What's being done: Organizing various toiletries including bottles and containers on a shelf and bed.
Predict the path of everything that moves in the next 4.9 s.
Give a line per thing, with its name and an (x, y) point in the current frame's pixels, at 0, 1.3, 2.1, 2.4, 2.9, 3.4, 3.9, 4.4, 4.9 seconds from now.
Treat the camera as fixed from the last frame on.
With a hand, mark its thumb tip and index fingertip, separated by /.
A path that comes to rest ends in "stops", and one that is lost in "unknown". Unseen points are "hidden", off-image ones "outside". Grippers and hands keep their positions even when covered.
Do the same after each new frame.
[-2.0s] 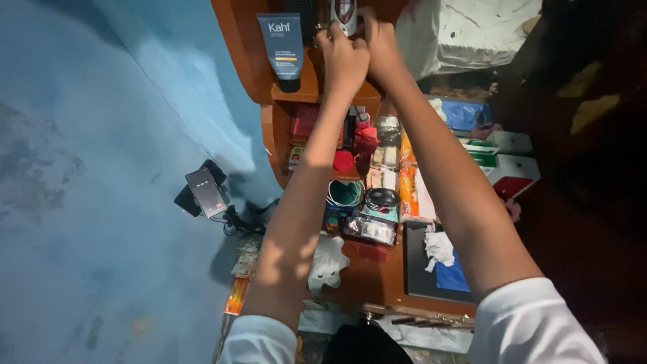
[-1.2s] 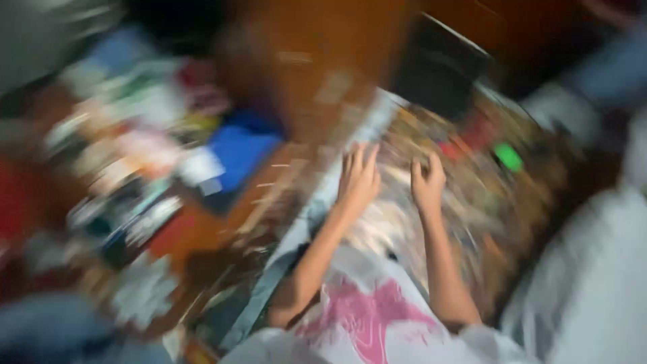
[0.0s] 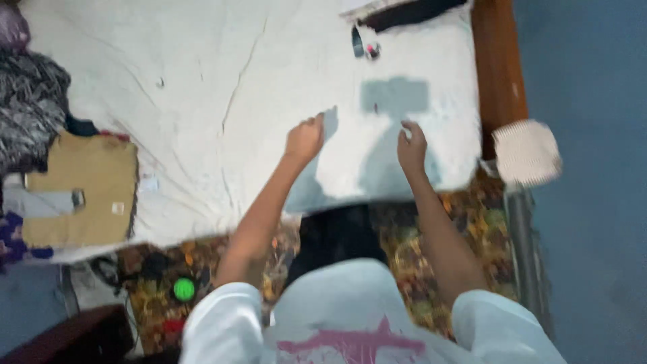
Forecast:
black spray bottle: (357, 42) (338, 153) (452, 355) outside outside outside outside outside outside
small dark bottle with pink cap: (370, 50) (359, 176) outside outside outside outside outside outside outside
clear glass bottle with silver cap: (374, 52) (362, 179) outside outside outside outside outside outside outside
left hand: (320, 132)/(319, 120) (333, 162)/(332, 153) outside/(452, 355) outside outside outside outside outside outside
right hand: (401, 133)/(403, 124) (345, 179)/(367, 168) outside outside outside outside outside outside outside

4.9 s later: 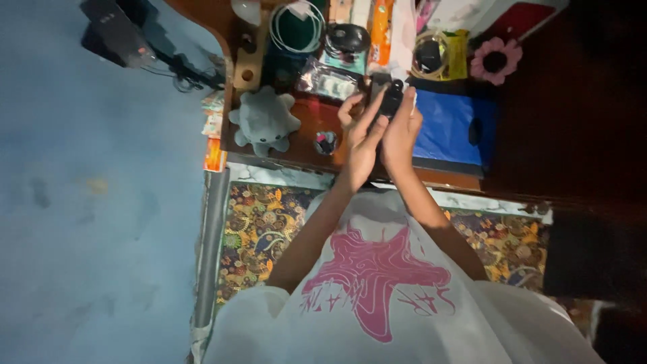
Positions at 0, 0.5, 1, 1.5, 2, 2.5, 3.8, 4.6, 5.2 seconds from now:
black spray bottle: (389, 103) (373, 103) (358, 105) (313, 61) (326, 17) hidden hidden hidden hidden
small dark bottle with pink cap: (323, 142) (323, 142) (323, 142) (323, 142) (323, 142) (323, 142) (323, 142) (306, 126) (298, 115)
clear glass bottle with silver cap: (326, 143) (326, 143) (326, 143) (326, 143) (326, 143) (326, 143) (326, 143) (307, 127) (300, 116)
crumpled white tissue: (412, 99) (391, 102) (371, 104) (385, 99) (382, 127) (382, 127) (382, 127) (369, 114) (311, 104)
left hand: (386, 120)/(382, 95) (360, 100)/(361, 83) (352, 87)/(366, 82) (325, 64)/(308, 40) (329, 26)/outside outside unknown
right hand: (408, 92)/(386, 104) (397, 94)/(370, 91) (385, 99)/(355, 99) (382, 110)/(393, 104) (335, 68)/(341, 19) outside outside (383, 125)/(382, 107) (329, 112)/(327, 101)

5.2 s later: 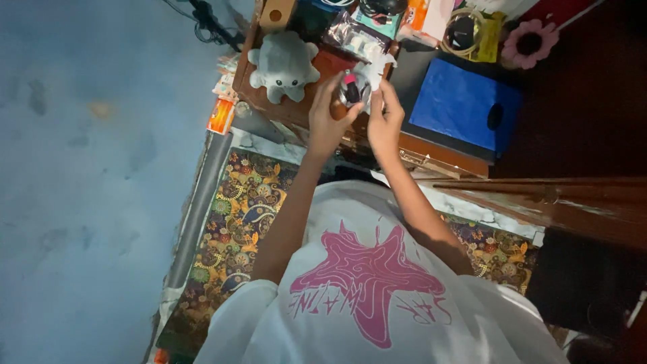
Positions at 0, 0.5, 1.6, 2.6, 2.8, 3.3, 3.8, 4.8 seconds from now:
small dark bottle with pink cap: (351, 87) (363, 75) (387, 74) (388, 83) (391, 90) (429, 99) (390, 94) (401, 80)
clear glass bottle with silver cap: (353, 89) (364, 77) (382, 69) (387, 87) (385, 92) (345, 91) stops
crumpled white tissue: (375, 77) (386, 62) (391, 51) (428, 97) (451, 82) (451, 82) (441, 83) (416, 78)
left hand: (361, 106)/(341, 72) (372, 98)/(351, 59) (396, 89)/(376, 47) (394, 104)/(378, 65) (392, 109)/(381, 75) (372, 118)/(352, 83) (387, 98)/(391, 93) (393, 94)/(392, 76)
right hand: (376, 92)/(376, 80) (388, 70)/(375, 59) (405, 65)/(403, 49) (412, 99)/(418, 86) (389, 104)/(398, 93) (421, 108)/(428, 105) (431, 107)/(446, 86) (414, 92)/(411, 90)

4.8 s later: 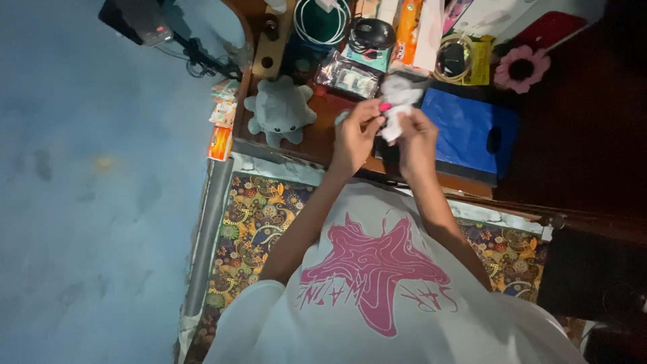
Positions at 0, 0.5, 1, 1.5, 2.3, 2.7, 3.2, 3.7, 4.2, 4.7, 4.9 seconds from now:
small dark bottle with pink cap: (383, 109) (341, 57) outside outside hidden hidden hidden hidden hidden hidden hidden
clear glass bottle with silver cap: (342, 119) (342, 119) (342, 119) (342, 119) (342, 119) (336, 117) (328, 115) (343, 108) (347, 108) (344, 110) (341, 110)
crumpled white tissue: (397, 106) (400, 124) (380, 122) (380, 122) (380, 122) (380, 122) (387, 108) (357, 95) (360, 99) (358, 124) (357, 139)
left hand: (380, 120)/(377, 104) (351, 67)/(342, 41) outside outside outside (310, 90)/(304, 74) (342, 131)/(321, 104) (358, 130)/(336, 94) (361, 126)/(337, 91) (362, 126)/(339, 94) (357, 124)/(332, 92)
right hand: (400, 116)/(396, 114) (393, 112)/(409, 91) outside outside outside (365, 26)/(354, 26) (386, 128)/(397, 101) (368, 107)/(360, 95) (368, 101)/(358, 89) (366, 103)/(347, 101) (367, 105)/(351, 110)

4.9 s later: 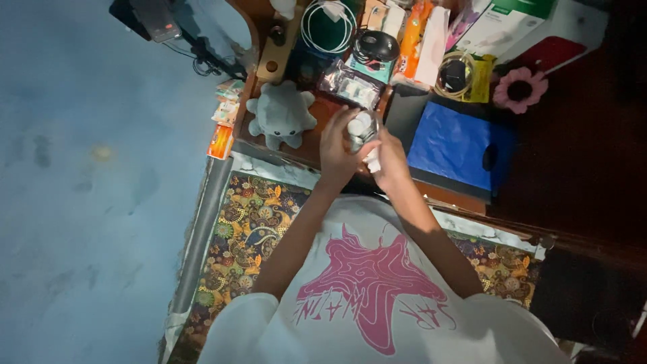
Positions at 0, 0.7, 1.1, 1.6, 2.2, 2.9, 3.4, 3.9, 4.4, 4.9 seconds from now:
clear glass bottle with silver cap: (361, 128) (379, 145) (381, 141) (387, 136) (382, 145) (369, 114) (373, 116) (383, 120) (391, 116) (392, 116)
crumpled white tissue: (372, 157) (381, 127) (390, 122) (391, 119) (391, 118) (392, 122) (390, 98) (396, 89) (409, 86) (408, 101)
left hand: (377, 145)/(355, 113) (387, 161)/(376, 126) (388, 156)/(372, 124) (398, 157)/(384, 124) (399, 160)/(380, 125) (389, 137)/(365, 92) (384, 137)/(363, 88) (393, 140)/(372, 80) (399, 138)/(379, 83) (402, 140)/(381, 88)
right hand: (383, 122)/(366, 125) (389, 123)/(378, 120) (403, 117)/(382, 111) (400, 129)/(385, 115) (413, 116)/(390, 111) (413, 117)/(390, 106) (413, 83)/(390, 75) (418, 85)/(398, 72) (428, 94)/(411, 75) (424, 112)/(410, 92)

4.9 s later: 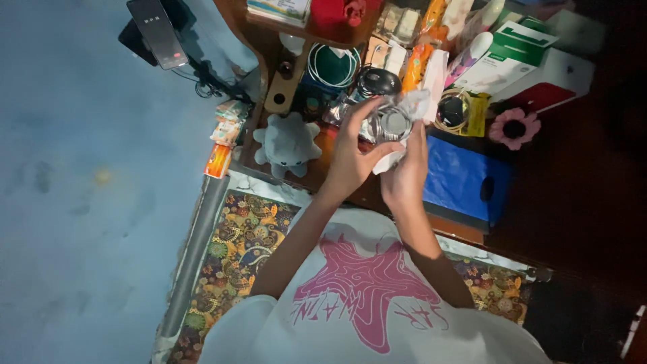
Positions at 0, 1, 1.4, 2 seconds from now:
clear glass bottle with silver cap: (391, 123) (391, 123) (358, 72) outside
crumpled white tissue: (406, 116) (393, 150) (383, 155) (391, 194)
left hand: (401, 151)/(383, 103) (397, 153)/(380, 108) (371, 97)/(337, 45) outside
right hand: (421, 127)/(408, 110) (421, 128)/(408, 109) (392, 165)/(397, 145) outside

